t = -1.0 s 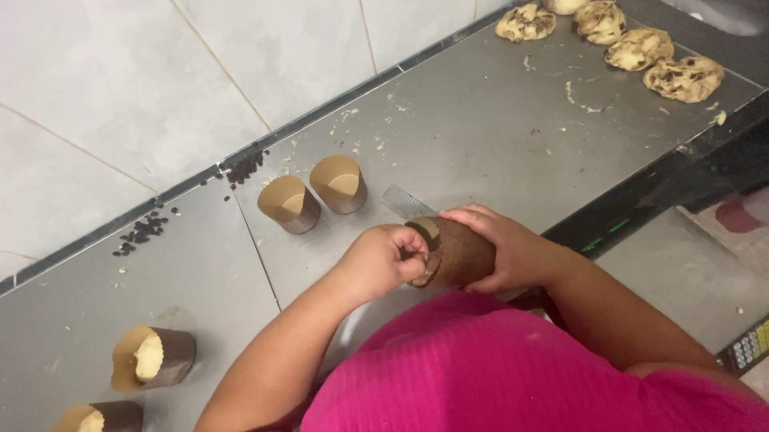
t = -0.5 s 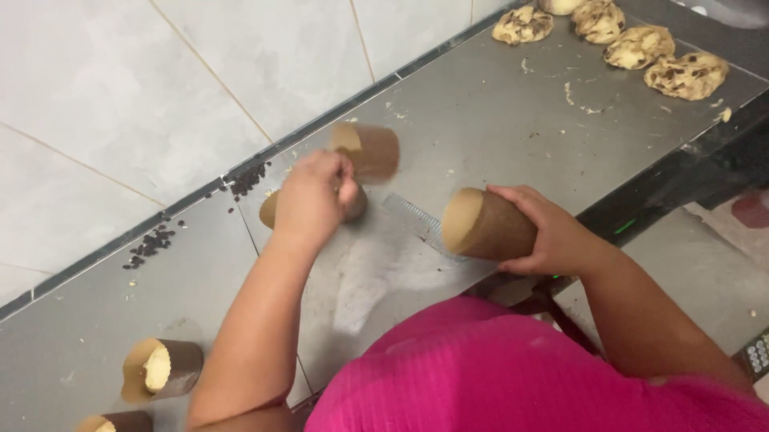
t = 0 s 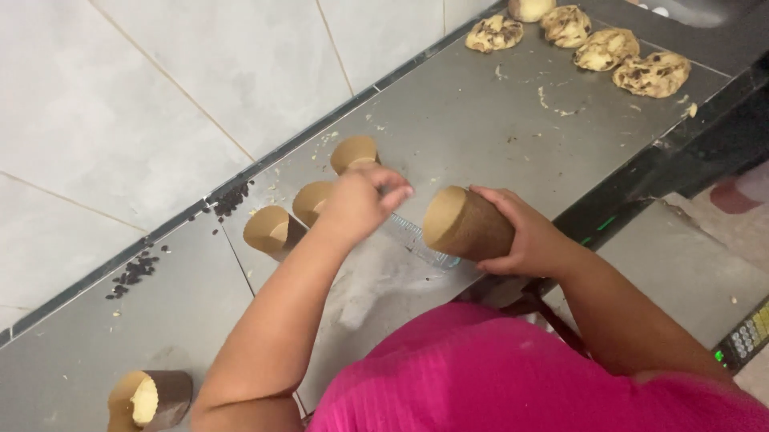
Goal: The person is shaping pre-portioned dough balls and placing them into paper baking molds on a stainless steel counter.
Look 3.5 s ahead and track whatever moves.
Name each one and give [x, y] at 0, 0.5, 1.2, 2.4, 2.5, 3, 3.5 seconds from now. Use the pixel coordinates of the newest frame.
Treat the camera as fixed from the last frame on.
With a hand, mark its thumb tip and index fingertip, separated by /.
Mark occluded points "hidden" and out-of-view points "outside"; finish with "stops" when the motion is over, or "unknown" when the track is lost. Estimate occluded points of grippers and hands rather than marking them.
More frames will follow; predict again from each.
stack of brown paper baking molds: [469, 224] [452, 235] [485, 227] [476, 230] [485, 233] [522, 221] [324, 274]
brown paper baking mold: hidden [422, 229] [403, 106] [396, 126] stops
brown paper baking mold: hidden hidden hidden [447, 226] [435, 203] [405, 159] [402, 174]
left hand: [411, 188]/[407, 182] [428, 254]/[428, 247] [395, 129]/[390, 126] [445, 212]/[444, 213] [421, 178]/[415, 182] [419, 194]/[419, 158] [323, 305]/[311, 285]
right hand: [478, 269]/[472, 189] [459, 279]/[442, 199] [495, 270]/[484, 192] [481, 273]/[464, 194] [498, 275]/[479, 197] [527, 269]/[536, 184] [451, 296]/[432, 237]

